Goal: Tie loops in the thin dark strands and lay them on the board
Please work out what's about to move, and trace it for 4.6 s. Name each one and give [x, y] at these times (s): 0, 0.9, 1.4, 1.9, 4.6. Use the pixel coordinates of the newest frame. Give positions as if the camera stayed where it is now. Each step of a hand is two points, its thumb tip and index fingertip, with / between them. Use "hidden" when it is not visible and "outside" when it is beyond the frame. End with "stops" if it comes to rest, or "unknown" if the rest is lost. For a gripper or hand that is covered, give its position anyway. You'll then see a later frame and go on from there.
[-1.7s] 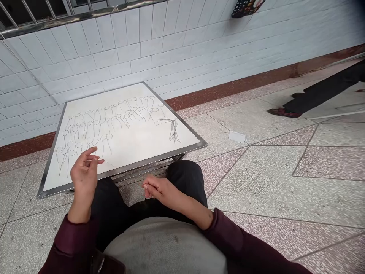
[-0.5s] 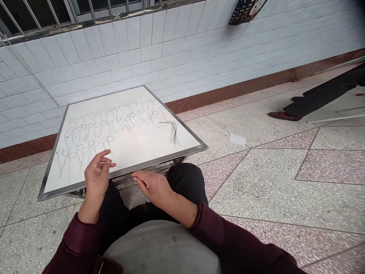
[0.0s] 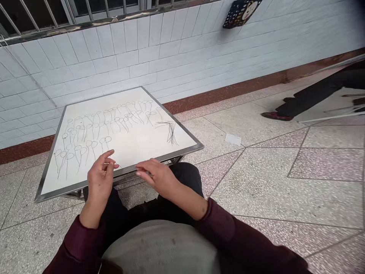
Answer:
thin dark strand: [128, 168] [135, 157] [165, 142] [169, 124] hidden
thin dark looped strand: [107, 145] [107, 145] [107, 145] [107, 145] [130, 143]
left hand: [113, 161]/[112, 151] [119, 159]/[115, 149] [126, 169]/[124, 165] [131, 174]/[131, 171] [130, 158]/[126, 148]
right hand: [136, 174]/[135, 169] [140, 167]/[140, 166] [163, 144]/[163, 145] [166, 126]/[167, 127] [129, 199]/[130, 207]

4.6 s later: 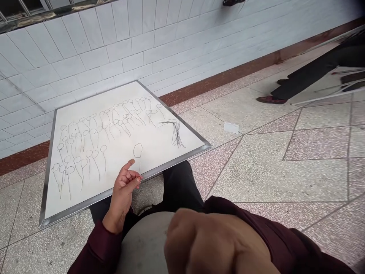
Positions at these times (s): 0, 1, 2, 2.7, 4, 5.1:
thin dark looped strand: [140, 160] [152, 185] [191, 220] [185, 212] [155, 149] [150, 161]
left hand: [140, 176]/[133, 160] [147, 184]/[140, 173] [156, 200]/[153, 175] [153, 189]/[148, 169] [139, 145]/[135, 135] [132, 152]/[125, 139]
right hand: outside [149, 170]/[148, 172] [167, 187]/[157, 188] [162, 180]/[153, 180] [142, 141]/[138, 144] [139, 149]/[136, 150]

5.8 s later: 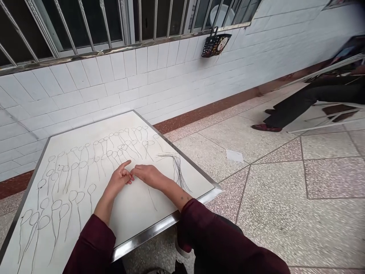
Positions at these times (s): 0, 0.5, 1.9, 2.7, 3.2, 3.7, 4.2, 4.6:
thin dark looped strand: [148, 190] [149, 190] [149, 190] [146, 193] [140, 200] [142, 196] [139, 194] [137, 195]
right hand: [136, 174]/[134, 178] [137, 175]/[135, 179] [138, 179]/[135, 177] [136, 179]/[134, 182] [135, 180]/[135, 184] [137, 177]/[136, 180] [135, 179]/[134, 179] [133, 181]/[133, 178]

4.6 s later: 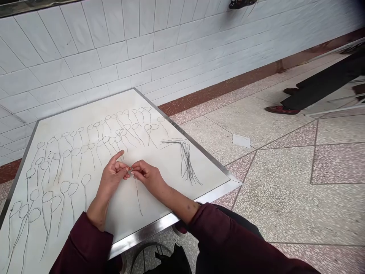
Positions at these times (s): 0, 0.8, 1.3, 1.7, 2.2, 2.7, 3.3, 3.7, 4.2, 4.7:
thin dark looped strand: [137, 188] [139, 187] [136, 180] [130, 171] [129, 169] [128, 169] [128, 169] [128, 170] [128, 170] [126, 171]
left hand: [130, 166]/[123, 152] [127, 165]/[122, 153] [125, 164]/[121, 154] [126, 164]/[121, 153] [127, 164]/[123, 154] [129, 166]/[125, 155] [125, 163]/[121, 154] [127, 164]/[122, 154] [128, 165]/[124, 156] [120, 162]/[116, 155]
right hand: [133, 172]/[132, 169] [133, 172]/[130, 171] [133, 173]/[130, 172] [135, 172]/[131, 173] [132, 170]/[131, 172] [132, 172]/[132, 174] [132, 172]/[130, 174] [132, 174]/[129, 174] [133, 173]/[130, 175] [132, 174]/[129, 177]

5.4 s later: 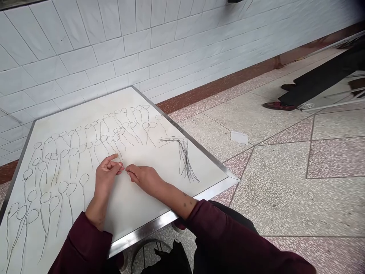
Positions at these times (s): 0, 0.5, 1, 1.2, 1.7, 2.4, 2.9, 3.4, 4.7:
thin dark looped strand: [125, 169] [125, 169] [125, 171] [128, 172] [138, 179] [141, 155] [175, 146] [181, 145] hidden
left hand: [123, 161]/[118, 155] [123, 162]/[119, 155] [115, 160]/[111, 155] [112, 159]/[108, 154] [126, 162]/[122, 156] [113, 157]/[115, 153] [117, 158]/[116, 154] [118, 159]/[117, 154] [131, 186]/[134, 174]
right hand: [129, 172]/[127, 172] [131, 172]/[130, 173] [135, 175]/[133, 179] [145, 178]/[144, 183] [130, 171]/[132, 170] [142, 158]/[142, 160] [175, 144]/[174, 144] [181, 146]/[181, 144] [143, 164]/[142, 165]

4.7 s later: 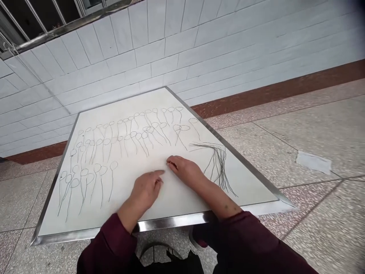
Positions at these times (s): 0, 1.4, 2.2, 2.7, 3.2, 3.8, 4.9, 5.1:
thin dark looped strand: [112, 180] [166, 177] [176, 183] [189, 180] [178, 182] [183, 186] [186, 179] [187, 177]
left hand: [156, 179]/[160, 170] [164, 161]/[159, 152] [167, 161]/[165, 150] [166, 166]/[166, 151] [164, 161]/[165, 153] [170, 173]/[172, 158] [165, 168]/[165, 153] [158, 160]/[158, 149]
right hand: [170, 163]/[169, 164] [168, 154]/[166, 158] [170, 160]/[167, 163] [180, 159]/[177, 163] [174, 160]/[171, 163] [173, 171]/[168, 174] [177, 162]/[174, 166] [179, 159]/[176, 162]

